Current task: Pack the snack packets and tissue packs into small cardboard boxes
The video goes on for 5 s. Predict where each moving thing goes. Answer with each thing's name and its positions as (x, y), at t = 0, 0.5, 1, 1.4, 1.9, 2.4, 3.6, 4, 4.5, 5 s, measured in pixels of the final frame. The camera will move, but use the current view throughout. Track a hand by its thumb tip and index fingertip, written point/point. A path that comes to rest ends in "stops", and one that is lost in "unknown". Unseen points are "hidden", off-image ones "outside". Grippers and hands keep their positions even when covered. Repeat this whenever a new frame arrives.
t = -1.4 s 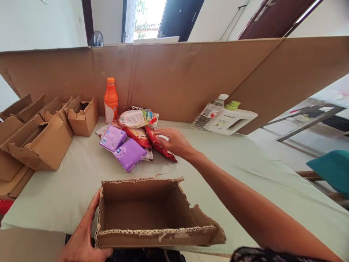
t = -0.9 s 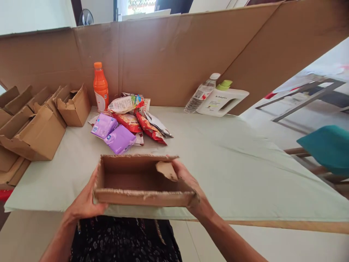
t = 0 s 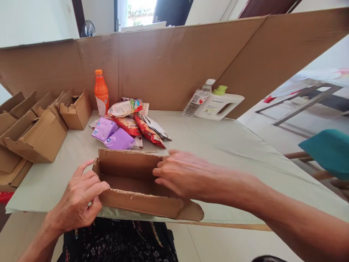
torn cardboard box: (142, 186) (134, 191) (134, 192) (135, 196) (128, 209) (126, 196) (129, 188) (128, 186) (132, 202) (135, 194)
purple tissue pack: (120, 140) (120, 140) (113, 151) (118, 147) (151, 187) (107, 182) (111, 181) stops
purple tissue pack: (104, 130) (104, 130) (104, 130) (104, 130) (104, 130) (104, 130) (104, 130) (95, 143) (137, 155) (138, 176)
left hand: (96, 192)/(110, 194) (90, 197)/(103, 196) (91, 198)/(102, 197) (92, 202)/(101, 201) (89, 209)/(91, 216) (90, 212)/(97, 219) (96, 210)/(102, 211) (96, 205)/(102, 207) (97, 202)/(102, 202) (96, 199)/(103, 198)
right hand: (155, 180)/(166, 188) (150, 144)/(147, 141) (119, 154)/(119, 143) (121, 151)/(119, 134) (171, 197)/(164, 153) (121, 194)/(106, 166) (108, 125)/(110, 124) (97, 146)/(94, 133) (154, 153)/(147, 121) (149, 181)/(137, 173)

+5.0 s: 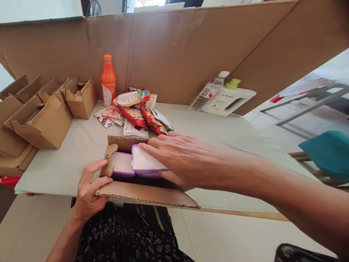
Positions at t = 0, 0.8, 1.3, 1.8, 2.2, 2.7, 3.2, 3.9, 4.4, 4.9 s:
torn cardboard box: (143, 178) (141, 164) (141, 163) (136, 171) (136, 168) (137, 169) (149, 141) (204, 159) (292, 131) (272, 116)
left hand: (104, 182)/(112, 181) (99, 182)/(99, 174) (109, 167)/(102, 152) (103, 180)/(100, 159) (107, 173)/(97, 140) (109, 186)/(111, 161) (114, 148)/(117, 127) (160, 156)/(172, 141) (174, 168)/(185, 158) (169, 176)/(178, 174)
right hand: (159, 166)/(146, 159) (172, 162)/(165, 155) (178, 182)/(175, 155) (168, 194)/(169, 155) (170, 192)/(167, 155) (163, 199)/(160, 159) (170, 153)/(170, 125) (221, 184)/(229, 157) (292, 143)/(330, 137) (271, 130)/(304, 127)

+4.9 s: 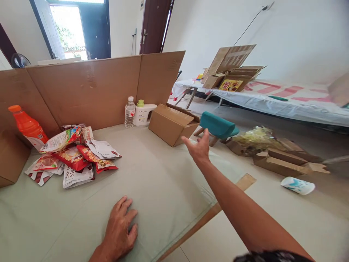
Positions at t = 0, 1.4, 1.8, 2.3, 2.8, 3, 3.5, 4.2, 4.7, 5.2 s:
red snack packet: (97, 159) (97, 159) (97, 159) (92, 161) (138, 196) (125, 202) (94, 157) outside outside outside
white and maroon snack packet: (103, 149) (103, 149) (103, 149) (103, 149) (103, 149) (103, 149) (103, 149) (103, 149) (103, 149) (115, 152)
left hand: (130, 226)/(138, 216) outside outside outside outside outside outside outside outside outside
right hand: (179, 139)/(193, 131) outside/(97, 249) (105, 238)/(99, 231) (103, 169)/(99, 165) (159, 201)/(147, 184) (148, 204)/(133, 198) (87, 224)/(85, 214) (78, 252)/outside (96, 160)/(94, 162) (103, 167)/(105, 160)

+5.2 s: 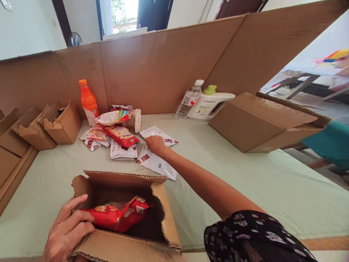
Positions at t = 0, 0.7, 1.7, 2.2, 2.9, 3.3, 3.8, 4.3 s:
small cardboard box with long flap: (125, 215) (121, 237) outside outside (130, 233) (133, 230) (112, 261) outside
white and maroon snack packet: (159, 136) (162, 151) (136, 184) (116, 209) (119, 204) stops
white and maroon snack packet: (156, 163) (156, 163) (156, 163) (156, 163) (151, 156) (156, 153) (186, 126) hidden
left hand: (85, 235)/(97, 235) (84, 237)/(95, 234) (82, 242)/(96, 240) (85, 257)/(104, 239) (84, 244)/(101, 231) (87, 241)/(100, 228) (85, 245)/(101, 234) (88, 253)/(101, 237)
right hand: (144, 147)/(146, 142) (156, 170)/(155, 167) unknown

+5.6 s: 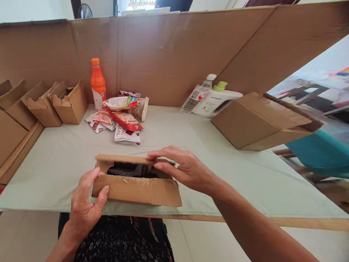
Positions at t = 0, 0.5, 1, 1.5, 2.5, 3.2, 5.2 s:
red and white rice cracker bag: (121, 103) (121, 103) (121, 103) (121, 103) (121, 103) (121, 103) (131, 82)
small cardboard box with long flap: (136, 180) (132, 179) (150, 172) outside (248, 155) stops
small cardboard box with notched flaps: (70, 103) (70, 103) (70, 103) (70, 103) (70, 103) (67, 115) (94, 169)
left hand: (102, 185)/(98, 168) (104, 193)/(109, 176) (120, 176)/(133, 164) (277, 151)/(287, 153) (94, 170)/(100, 159) (72, 116)/(70, 115) (56, 191)/(66, 189)
right hand: (156, 161)/(146, 159) (155, 206)/(144, 171) (180, 197)/(169, 167) outside unknown

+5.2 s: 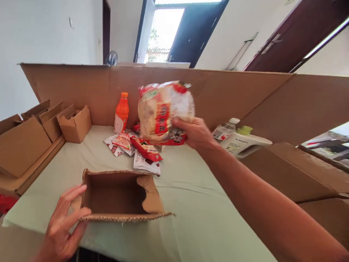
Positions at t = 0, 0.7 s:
red and white rice cracker bag: (165, 114) (120, 188)
small cardboard box with notched flaps: (121, 195) (124, 217)
right hand: (166, 118)/(164, 122) (144, 187)/(145, 200)

